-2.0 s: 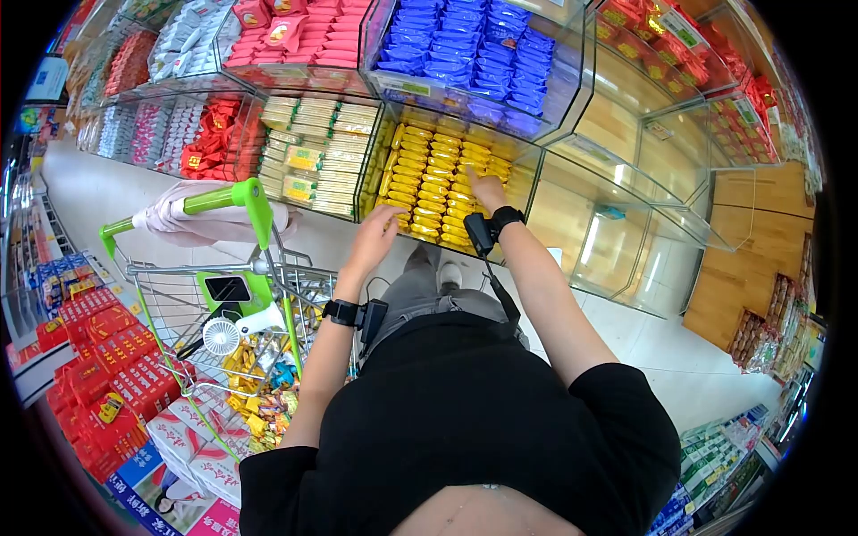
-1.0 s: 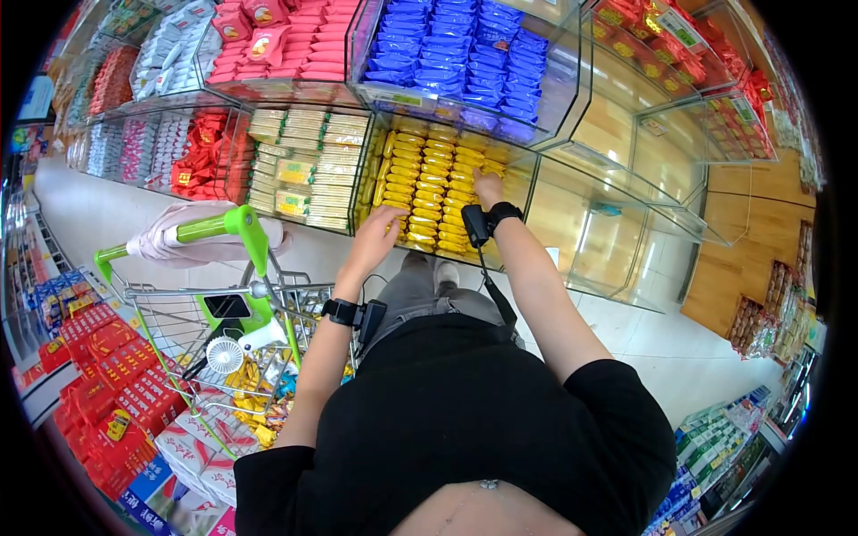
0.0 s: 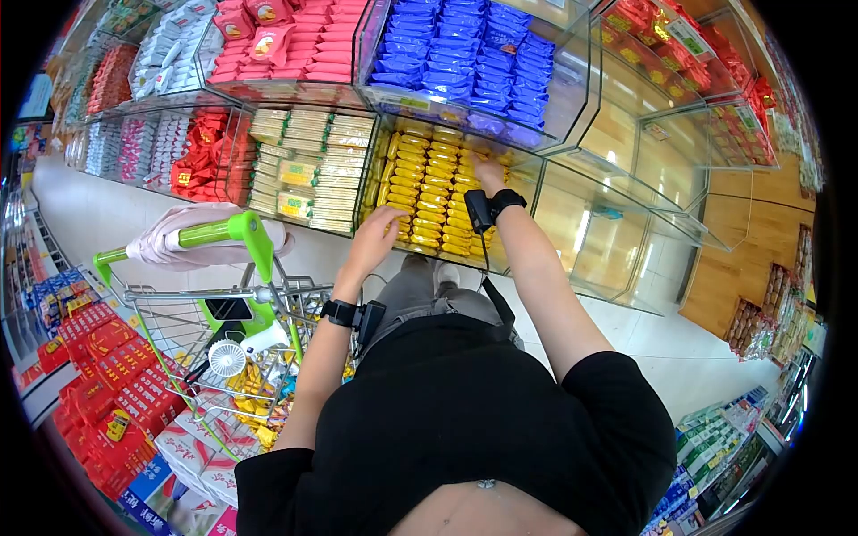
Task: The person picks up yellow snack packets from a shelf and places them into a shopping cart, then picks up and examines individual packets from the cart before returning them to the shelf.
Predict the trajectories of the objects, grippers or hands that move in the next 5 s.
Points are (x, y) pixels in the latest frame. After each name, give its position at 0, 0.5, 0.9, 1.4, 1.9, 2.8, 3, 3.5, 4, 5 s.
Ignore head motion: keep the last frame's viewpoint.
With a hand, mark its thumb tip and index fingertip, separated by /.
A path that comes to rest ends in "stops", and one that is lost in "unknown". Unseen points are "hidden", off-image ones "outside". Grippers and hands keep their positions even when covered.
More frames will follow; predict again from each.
left hand: (396, 219)/(403, 211) (401, 217)/(409, 210) (402, 217)/(409, 209) (407, 218)/(414, 209) (407, 223)/(413, 215) (399, 279)/(404, 266) (404, 315)/(408, 305) (384, 366)/(385, 355) (340, 422)/(337, 411) (297, 414)/(298, 407)
right hand: (467, 149)/(487, 159) (455, 183)/(480, 181) (462, 194)/(477, 198) (447, 229)/(473, 213) (456, 225)/(462, 231) (454, 278)/(452, 258) (448, 317)/(441, 295) (419, 373)/(409, 351) (352, 432)/(342, 417) (298, 442)/(293, 432)

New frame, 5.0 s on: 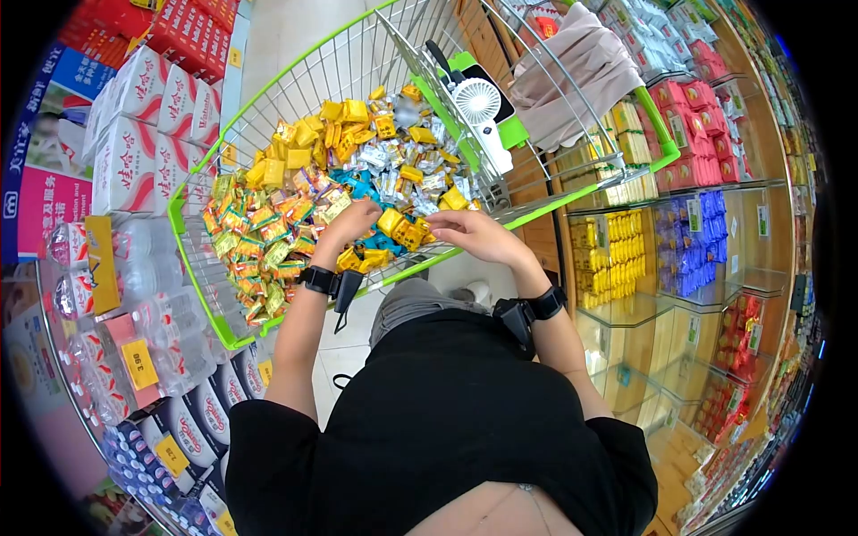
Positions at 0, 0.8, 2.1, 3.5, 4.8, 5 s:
yellow snack packet with black characters: hidden hidden (440, 194) (449, 195) (463, 189) (480, 196)
yellow snack packet with black characters: hidden hidden hidden hidden (366, 219) (375, 174)
left hand: (378, 209)/(378, 207) (357, 251)/(350, 253) (389, 214)/(419, 197) (375, 234)/(376, 244) (360, 212)/(362, 219) (352, 167)/(365, 173)
right hand: (438, 230)/(430, 216) (406, 217)/(404, 207) (463, 204)/(460, 176) (466, 199)/(467, 182) (480, 196)/(486, 181) (497, 203)/(501, 188)

